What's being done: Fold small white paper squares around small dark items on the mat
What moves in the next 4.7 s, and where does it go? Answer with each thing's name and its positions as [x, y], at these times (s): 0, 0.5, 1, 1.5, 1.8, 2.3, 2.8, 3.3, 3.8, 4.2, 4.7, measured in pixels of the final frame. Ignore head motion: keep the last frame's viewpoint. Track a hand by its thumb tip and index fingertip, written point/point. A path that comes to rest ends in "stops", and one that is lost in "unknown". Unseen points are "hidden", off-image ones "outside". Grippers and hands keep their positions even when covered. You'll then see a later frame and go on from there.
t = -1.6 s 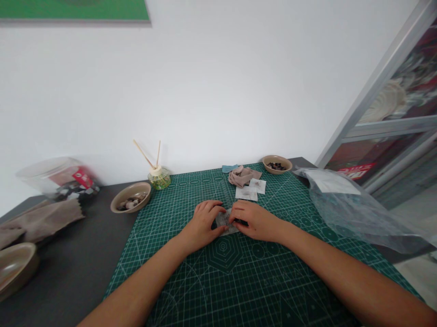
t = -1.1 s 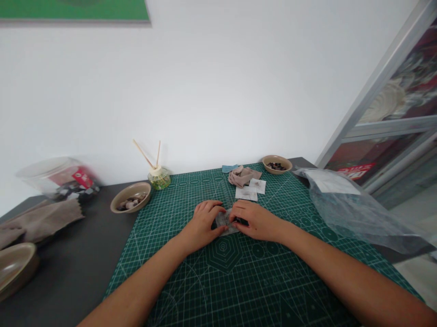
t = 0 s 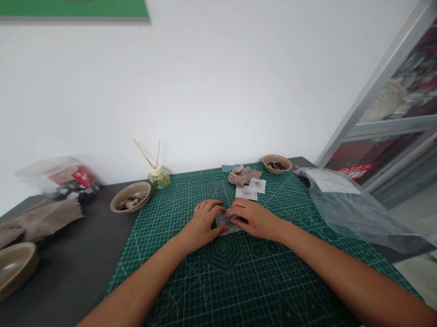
left hand: [224, 226]/[227, 215] [224, 226]/[227, 215] [223, 225]/[227, 214] [224, 225]/[231, 215] [227, 226]/[233, 213] [228, 225]/[232, 223] stops
right hand: [233, 221]/[228, 222] [235, 221]/[228, 221] [233, 222]/[226, 220] [241, 218]/[226, 209] [239, 216]/[230, 215] stops

